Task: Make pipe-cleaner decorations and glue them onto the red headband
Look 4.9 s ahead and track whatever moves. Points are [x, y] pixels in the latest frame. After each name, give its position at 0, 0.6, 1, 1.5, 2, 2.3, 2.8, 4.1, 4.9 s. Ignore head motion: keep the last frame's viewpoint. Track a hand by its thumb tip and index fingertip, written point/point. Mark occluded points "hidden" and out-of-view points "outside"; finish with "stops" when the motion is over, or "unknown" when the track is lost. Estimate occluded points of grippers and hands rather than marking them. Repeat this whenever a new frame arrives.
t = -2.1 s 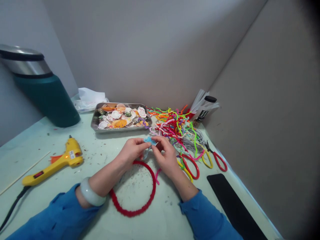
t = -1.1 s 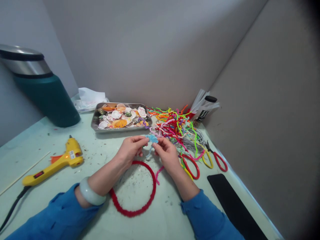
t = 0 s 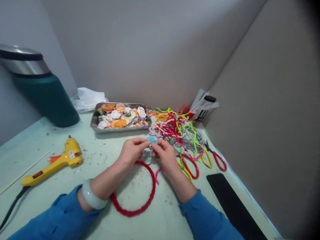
right hand: [152, 143]/[153, 146] [151, 143]/[153, 148] [153, 143]/[154, 138] [155, 144]/[154, 145] [155, 144]/[156, 145] [155, 143]/[156, 144] [155, 142]/[156, 142] [155, 142]/[154, 146] [158, 141]/[157, 141]

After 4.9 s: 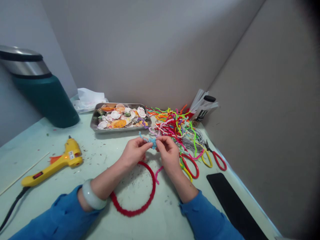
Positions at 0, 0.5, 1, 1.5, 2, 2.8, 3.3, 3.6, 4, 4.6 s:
right hand: [158, 141]/[157, 141] [156, 145]/[154, 137] [156, 146]/[151, 142] [156, 146]/[152, 141] [153, 145]/[153, 148] [153, 143]/[152, 143] [154, 142]/[154, 143] [154, 143]/[153, 142] [154, 143]/[153, 143] [153, 143]/[152, 146]

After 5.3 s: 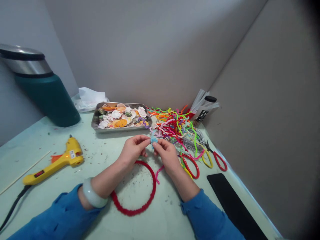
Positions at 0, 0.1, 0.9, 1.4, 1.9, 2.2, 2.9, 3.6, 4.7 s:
right hand: [154, 143]/[155, 148] [154, 143]/[155, 147] [153, 144]/[152, 146] [161, 137]/[157, 138] [159, 139]/[157, 141] [159, 140]/[157, 146] [153, 143]/[154, 143] [153, 143]/[156, 139] [155, 142]/[157, 146]

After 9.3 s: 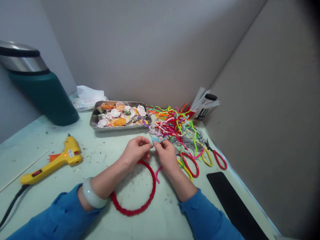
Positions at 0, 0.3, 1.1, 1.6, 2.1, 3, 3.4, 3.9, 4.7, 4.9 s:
right hand: [154, 141]/[157, 147] [154, 140]/[156, 147] [154, 141]/[155, 146] [153, 142]/[156, 148] [155, 140]/[155, 145] [151, 143]/[153, 146] [152, 143]/[153, 145] [153, 144]/[155, 146] [154, 144]/[152, 141] [154, 145]/[153, 144]

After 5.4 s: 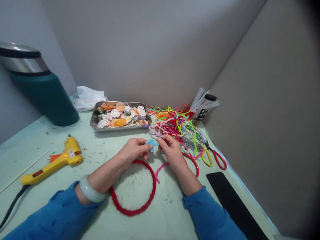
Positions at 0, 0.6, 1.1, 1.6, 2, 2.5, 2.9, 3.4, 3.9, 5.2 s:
left hand: [155, 147]/[152, 151] [149, 146]/[149, 149] [154, 144]/[151, 148] [154, 145]/[151, 148] [156, 146]/[153, 148] [155, 144]/[150, 148] [155, 147]/[150, 150] [153, 143]/[149, 146] [152, 142]/[148, 146] [151, 139]/[148, 147]
right hand: [158, 139]/[159, 143] [153, 146]/[151, 149] [157, 141]/[155, 137] [154, 141]/[154, 142] [155, 141]/[156, 144] [155, 141]/[155, 144] [154, 141]/[154, 143] [153, 142]/[153, 141] [152, 142]/[154, 139] [152, 143]/[153, 146]

